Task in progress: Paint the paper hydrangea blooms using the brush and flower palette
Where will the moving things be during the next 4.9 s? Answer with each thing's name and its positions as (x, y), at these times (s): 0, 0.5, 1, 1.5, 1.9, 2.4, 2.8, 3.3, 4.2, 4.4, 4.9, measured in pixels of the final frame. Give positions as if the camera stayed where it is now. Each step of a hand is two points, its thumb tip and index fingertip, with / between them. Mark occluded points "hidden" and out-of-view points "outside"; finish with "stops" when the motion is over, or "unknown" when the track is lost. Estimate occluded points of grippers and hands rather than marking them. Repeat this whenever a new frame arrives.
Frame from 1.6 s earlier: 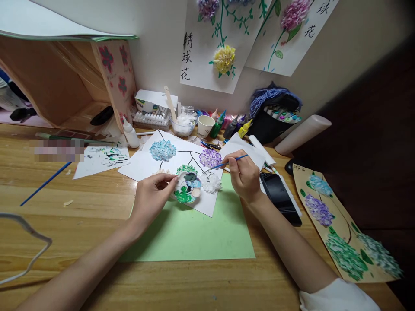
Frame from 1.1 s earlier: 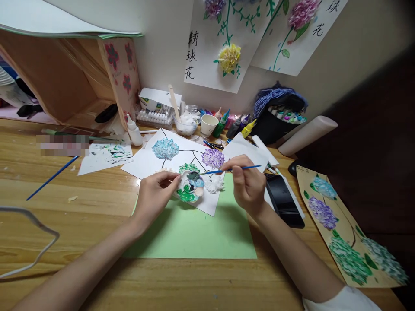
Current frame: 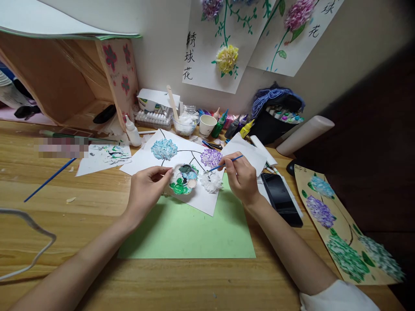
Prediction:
thin blue paintbrush: (225, 163) (227, 162) (228, 159) (226, 160) (226, 160) (228, 158) (227, 159) (227, 158) (226, 162) (222, 164) (250, 156)
right hand: (227, 161)/(218, 166) (230, 157)/(221, 164) (233, 153)/(223, 161) (233, 152)/(223, 160) (232, 152)/(223, 160) (236, 149)/(226, 157) (235, 149)/(226, 157) (235, 148)/(227, 157) (234, 158)/(220, 163) (229, 163)/(217, 165) (260, 148)/(243, 159)

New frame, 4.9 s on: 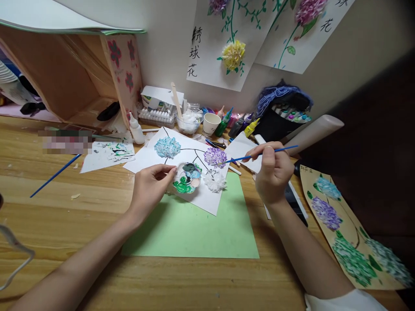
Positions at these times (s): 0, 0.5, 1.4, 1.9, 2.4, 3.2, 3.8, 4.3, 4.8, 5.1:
thin blue paintbrush: (257, 155) (237, 162) (234, 162) (237, 161) (234, 161) (230, 167) (253, 159) (231, 165) (234, 164) (236, 163)
right hand: (268, 147)/(249, 159) (242, 154)/(232, 167) (240, 155)/(232, 167) (241, 154)/(233, 167) (239, 156)/(230, 166) (237, 164)/(225, 168) (256, 155)/(240, 160) (232, 162)/(224, 169) (234, 161)/(227, 168) (236, 159)/(229, 165)

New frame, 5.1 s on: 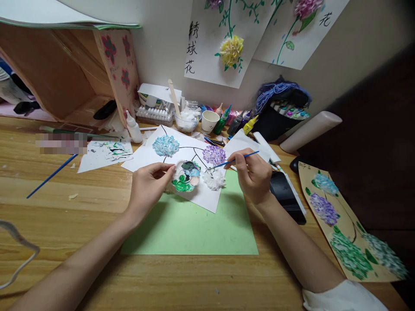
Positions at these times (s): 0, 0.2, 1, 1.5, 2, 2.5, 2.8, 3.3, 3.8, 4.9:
thin blue paintbrush: (234, 161) (230, 162) (239, 164) (223, 168) (262, 169) (254, 180) (255, 179) (254, 180) (255, 179) (229, 176)
left hand: (177, 168)/(176, 168) (177, 168)/(176, 168) (177, 168)/(176, 169) (177, 169)/(176, 168) (180, 170)/(178, 170) (184, 174)/(181, 173) (184, 173)/(180, 172) (183, 172)/(179, 171) (182, 171)/(179, 171) (179, 170)/(178, 170)
right hand: (235, 156)/(227, 163) (232, 156)/(225, 166) (249, 162)/(231, 165) (231, 168)/(217, 169) (265, 168)/(262, 167) (254, 180)/(250, 179) (254, 179)/(250, 178) (256, 180)/(251, 180) (257, 179)/(251, 178) (227, 175)/(214, 177)

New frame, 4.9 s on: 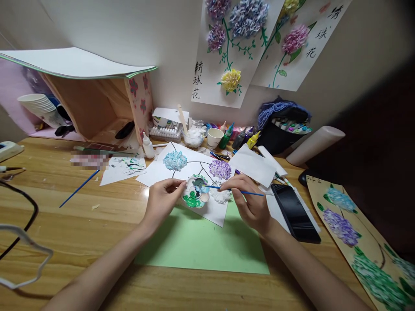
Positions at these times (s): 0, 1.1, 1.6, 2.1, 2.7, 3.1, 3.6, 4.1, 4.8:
thin blue paintbrush: (233, 190) (233, 183) (233, 185) (234, 183) (237, 184) (233, 184) (237, 182) (238, 181) (235, 188)
right hand: (232, 189)/(220, 191) (231, 182)/(226, 190) (233, 184)/(228, 192) (233, 182)/(229, 191) (235, 182)/(232, 192) (232, 183)/(230, 192) (237, 180)/(232, 189) (239, 179)/(232, 188) (239, 187)/(227, 192)

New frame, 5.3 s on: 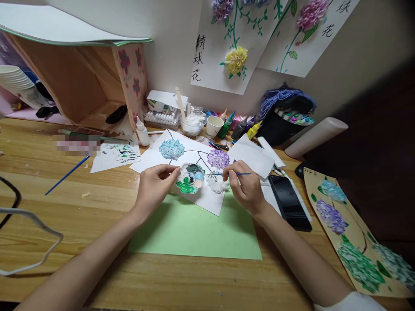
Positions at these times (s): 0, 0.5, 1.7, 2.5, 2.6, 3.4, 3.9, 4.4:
thin blue paintbrush: (230, 175) (228, 173) (226, 175) (244, 181) (232, 181) (231, 174) stops
right hand: (230, 171)/(223, 180) (229, 171)/(222, 178) (227, 172)/(222, 181) (243, 179)/(230, 183) (236, 181)/(223, 184) (232, 171)/(226, 181) (234, 170)/(227, 180) (231, 171)/(225, 181)

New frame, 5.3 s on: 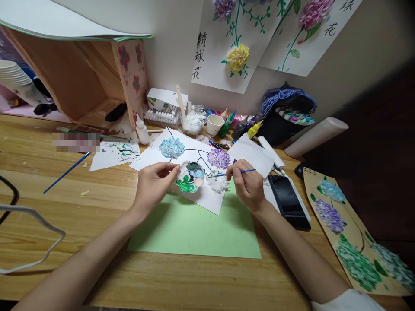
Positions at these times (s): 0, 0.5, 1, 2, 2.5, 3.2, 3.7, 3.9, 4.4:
thin blue paintbrush: (233, 172) (233, 173) (235, 172) (257, 167) (237, 169) stops
right hand: (235, 169)/(228, 180) (234, 169)/(228, 180) (238, 167)/(231, 179) (266, 159)/(249, 170) (241, 163)/(232, 174) (245, 162)/(234, 174) stops

